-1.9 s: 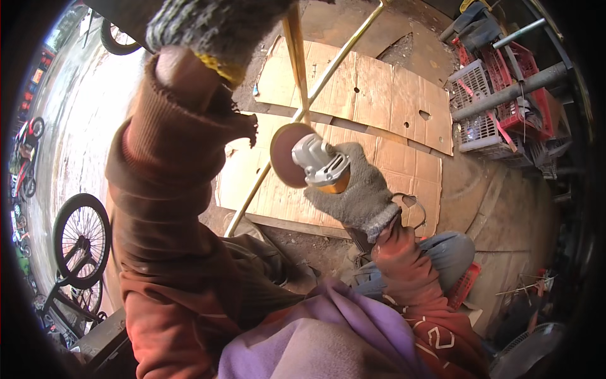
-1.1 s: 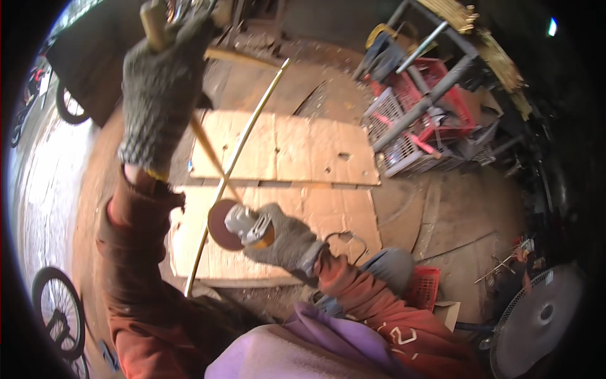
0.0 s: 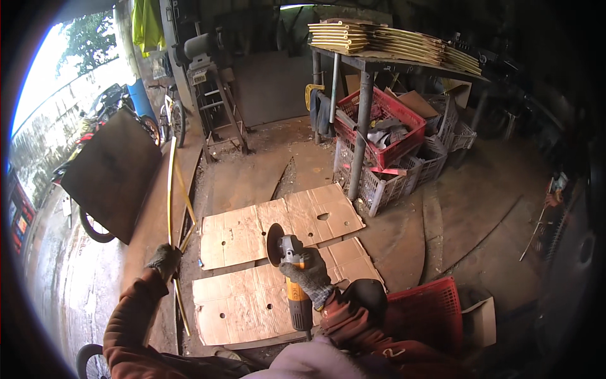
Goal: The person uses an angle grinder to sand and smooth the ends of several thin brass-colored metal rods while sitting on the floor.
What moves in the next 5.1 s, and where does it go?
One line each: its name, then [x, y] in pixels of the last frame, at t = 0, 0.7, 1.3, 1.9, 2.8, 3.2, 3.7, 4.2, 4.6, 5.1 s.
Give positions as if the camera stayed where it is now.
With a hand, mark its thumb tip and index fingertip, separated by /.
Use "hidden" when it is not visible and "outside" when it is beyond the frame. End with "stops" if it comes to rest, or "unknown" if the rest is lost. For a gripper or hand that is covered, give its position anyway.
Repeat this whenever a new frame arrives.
yellow angle grinder: [294, 271] [298, 273] [304, 274] [311, 270] [309, 274] [315, 285] [222, 328] [201, 331] [200, 331] [207, 339]
brass crossed-rod frame: [174, 237] [199, 281] [248, 288] [251, 311] [221, 310] [167, 274] [168, 297] [172, 304] stops
left hand: [180, 252]/[179, 257] [176, 289]/[181, 284] [270, 287]/[271, 255] [297, 332]/[291, 335] [156, 211]/[154, 215] [131, 210]/[140, 213] [68, 280]/[82, 274] [68, 309]/[76, 298] [65, 312]/[74, 296] [70, 305]/[78, 291]
right hand: [281, 266]/[296, 253] [289, 262]/[297, 253] [317, 252]/[302, 255] [320, 240]/[305, 239] [338, 241]/[314, 237] [318, 273]/[305, 257] [213, 334]/[214, 315] [190, 337]/[195, 319] [190, 338]/[196, 320] [203, 353]/[203, 328]

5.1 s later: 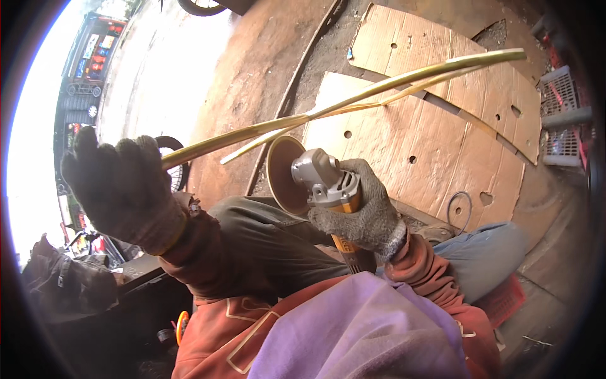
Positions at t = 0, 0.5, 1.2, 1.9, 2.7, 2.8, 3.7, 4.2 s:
yellow angle grinder: [331, 194] [362, 186] [469, 181] [427, 147] [379, 129] [375, 129] [363, 164] [364, 140]
brass crossed-rod frame: [308, 117] [306, 141] [274, 122] [361, 192] [283, 101] [286, 100] [298, 96] [303, 95]
left hand: [74, 167]/[93, 122] [77, 215]/[82, 168] unknown
right hand: [314, 219]/[333, 170] [344, 192]/[358, 163] [452, 223]/[474, 141] [425, 182]/[440, 112] [368, 163]/[383, 109] [363, 162]/[377, 108] [359, 188]/[372, 136] [355, 170]/[369, 122]

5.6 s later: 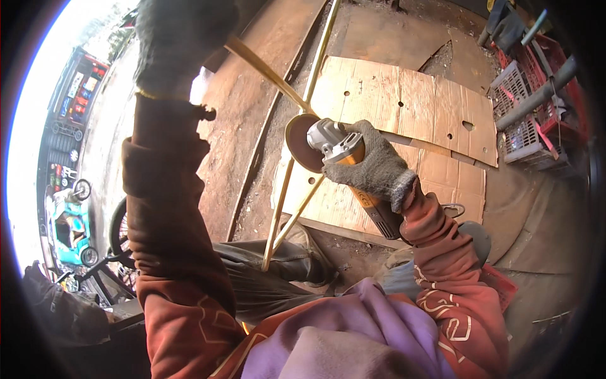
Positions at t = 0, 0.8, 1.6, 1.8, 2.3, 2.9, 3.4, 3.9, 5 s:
yellow angle grinder: [346, 159] [360, 184] [316, 210] [321, 205] [309, 204] [328, 206] [350, 221] [336, 216] [426, 232]
brass crossed-rod frame: [306, 106] [318, 101] [313, 143] [311, 142] [306, 137] [348, 137] [352, 150] [331, 146] [376, 162]
left hand: outside outside [100, 162]/[145, 166] [99, 157]/[138, 169] [99, 142]/[138, 154] [149, 135]/[149, 130] [171, 261]/[246, 263] [123, 196]/[193, 244] [318, 139]/[348, 156]
right hand: [328, 172]/[342, 132] [344, 181]/[352, 166] [303, 206]/[308, 188] [308, 202]/[314, 184] [295, 210]/[305, 181] [316, 204]/[324, 178] [339, 225]/[345, 199] [322, 220]/[329, 197] [460, 203]/[417, 194]

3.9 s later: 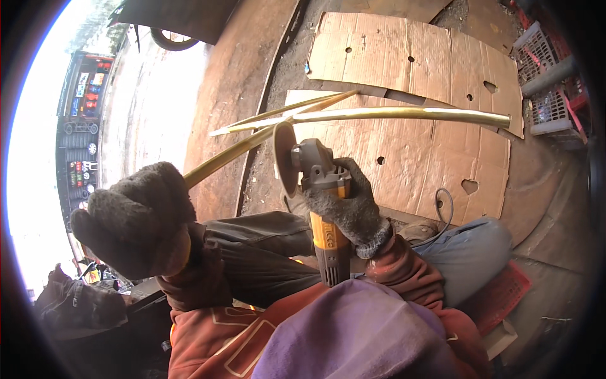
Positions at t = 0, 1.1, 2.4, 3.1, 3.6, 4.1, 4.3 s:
yellow angle grinder: [325, 194] [425, 224] [323, 221] [354, 210] [373, 208] [369, 211] [375, 190]
brass crossed-rod frame: [289, 119] [260, 170] [284, 162] [268, 174] [292, 175] [300, 173] [299, 176]
left hand: [78, 219]/[141, 248] [132, 171]/[248, 153] [158, 270]/[190, 282] [224, 323]/[245, 302] [270, 338]/[286, 327] [287, 338]/[305, 330] [286, 342]/[305, 332]
right hand: [306, 200]/[318, 171] [470, 195]/[418, 173] [302, 223]/[317, 207] [333, 209]/[350, 195] [352, 222]/[369, 191] [355, 237]/[364, 189] [352, 213]/[370, 175]

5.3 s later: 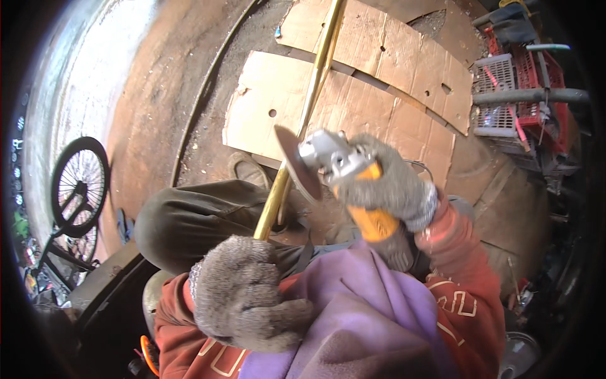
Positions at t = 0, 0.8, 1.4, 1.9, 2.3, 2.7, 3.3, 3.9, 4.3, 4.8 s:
yellow angle grinder: [353, 178] [336, 170] [342, 150] [359, 147] [370, 142] [353, 159] [322, 192] [323, 170] [329, 203] [347, 198]
brass crossed-rod frame: [303, 131] [294, 116] [279, 119] [276, 123] [274, 125] [277, 116] [320, 104] [312, 97] [311, 114] [308, 129]
left hand: [286, 329]/[306, 314] [241, 291]/[243, 271] [245, 299]/[242, 283] [267, 318]/[279, 300] [272, 326]/[293, 315] [244, 312]/[255, 286] [134, 277]/[197, 283] [144, 277]/[184, 275] [205, 310]/[223, 283] [289, 327]/[295, 300]
right hand: [338, 195]/[340, 161] [319, 172]/[326, 154] [331, 171]/[334, 129] [345, 174]/[346, 128] [355, 168]/[357, 120] [335, 183]/[343, 134] [307, 208]/[313, 170] [308, 177]/[313, 155] [315, 230]/[321, 183] [334, 218]/[338, 183]

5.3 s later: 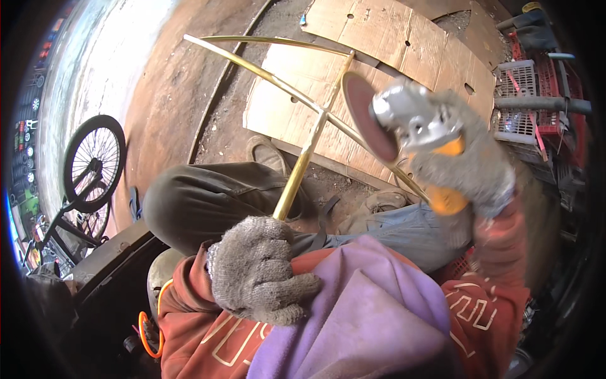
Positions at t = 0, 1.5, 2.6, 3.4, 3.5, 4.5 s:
yellow angle grinder: [431, 137] [447, 96] [415, 46] [457, 69] [456, 68] [446, 48]
brass crossed-rod frame: [324, 113] [313, 8] outside [392, 16] [391, 16] [386, 14]
right hand: [414, 170]/[416, 108] [432, 125]/[454, 72] [425, 71]/[415, 19] [467, 89]/[463, 39] [464, 89]/[461, 38] [442, 67]/[452, 23]

